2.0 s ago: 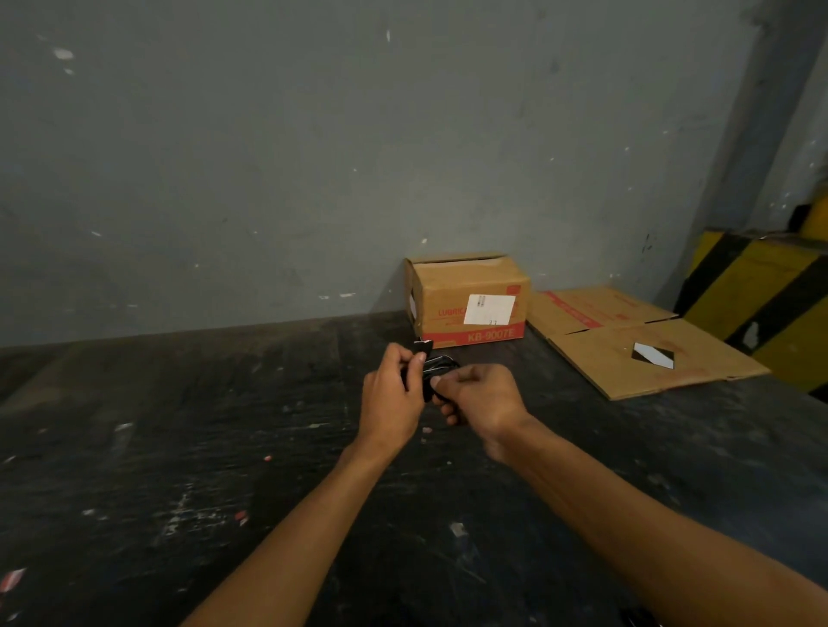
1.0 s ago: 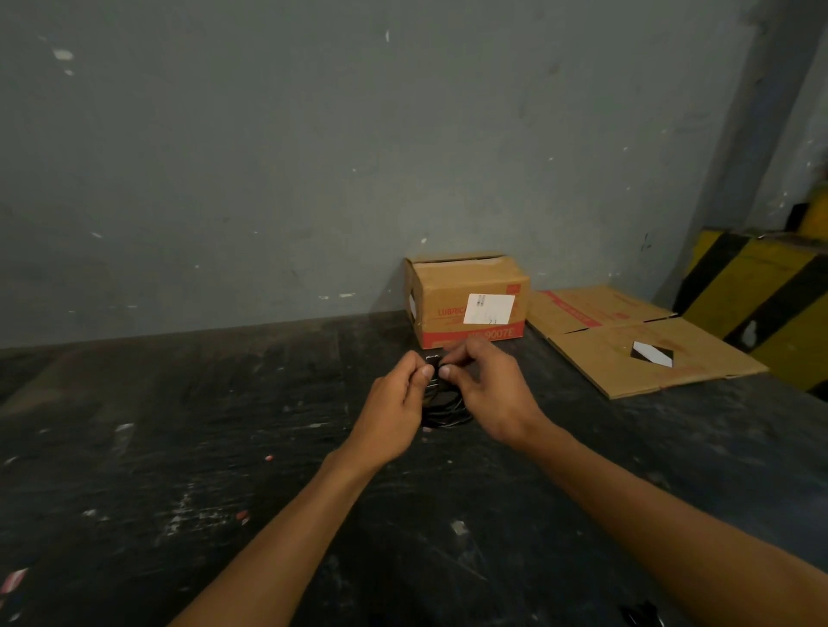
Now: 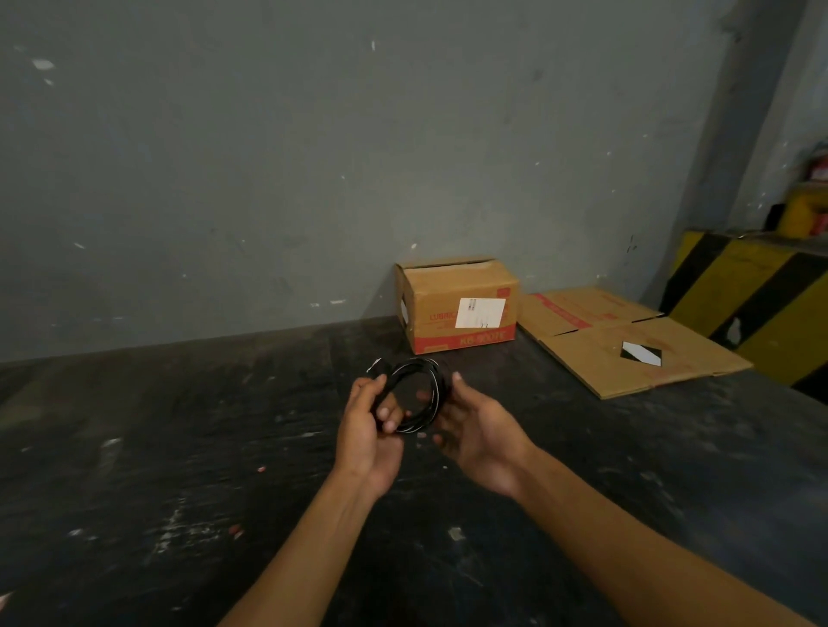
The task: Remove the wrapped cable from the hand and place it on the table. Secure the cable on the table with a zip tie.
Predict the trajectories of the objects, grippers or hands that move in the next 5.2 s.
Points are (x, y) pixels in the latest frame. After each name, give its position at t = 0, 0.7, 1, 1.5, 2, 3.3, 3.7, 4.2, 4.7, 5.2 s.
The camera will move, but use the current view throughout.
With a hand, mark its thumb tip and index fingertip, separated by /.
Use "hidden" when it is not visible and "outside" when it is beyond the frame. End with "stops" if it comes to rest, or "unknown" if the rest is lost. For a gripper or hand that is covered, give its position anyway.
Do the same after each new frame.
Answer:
coiled black cable: (410, 394) (441, 423) (455, 427) (455, 419) (471, 433) (473, 534) (448, 516) (439, 518) (457, 505) (455, 496)
small black cable tie strap: (640, 616) (640, 616) (640, 616) (640, 616) (640, 616) (626, 596) (567, 585) (517, 539) (456, 483) (455, 478)
left hand: (387, 380)/(377, 395) (401, 399)/(393, 382) (434, 397)/(437, 396) (421, 396)/(429, 399) (451, 400)/(459, 417) (453, 493)/(465, 501) (430, 476)/(438, 485) (422, 477)/(430, 485) (441, 463)/(465, 474) (444, 454)/(469, 468)
right hand: (451, 375)/(420, 388) (450, 398)/(443, 366) (451, 404)/(451, 372) (461, 407)/(461, 385) (470, 413)/(474, 395) (630, 613)/(617, 593) (547, 533)/(537, 529) (559, 581)/(554, 579) (466, 480)/(458, 472) (457, 467)/(447, 456)

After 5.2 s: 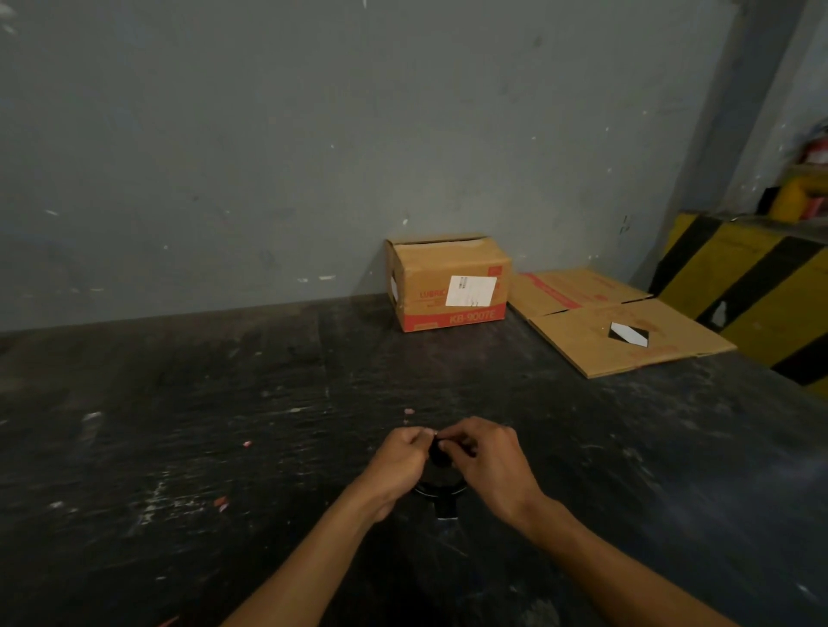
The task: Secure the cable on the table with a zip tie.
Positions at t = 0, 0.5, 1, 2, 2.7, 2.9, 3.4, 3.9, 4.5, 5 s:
coiled black cable: (440, 471) (425, 437) (428, 422) (436, 430) (438, 438) (434, 444) (435, 445) (442, 455) (433, 452) (406, 512)
small black cable tie strap: (439, 452) (419, 420) (419, 409) (423, 407) (426, 409) (425, 416) (429, 422) (440, 436) (452, 437) (425, 494)
left hand: (430, 430)/(454, 443) (399, 403)/(419, 408) (404, 390)/(418, 386) (415, 412)/(419, 416) (416, 413)/(422, 418) (415, 420)/(420, 424) (423, 423)/(428, 428) (433, 427)/(437, 440) (418, 461)/(406, 447) (391, 507)/(388, 490)
right hand: (442, 442)/(432, 431) (443, 443)/(435, 443) (421, 422)/(427, 426) (426, 429)/(415, 431) (431, 434)/(416, 435) (439, 439)/(439, 428) (438, 431)/(430, 418) (448, 425)/(444, 416) (462, 427)/(456, 419) (439, 496)/(422, 496)

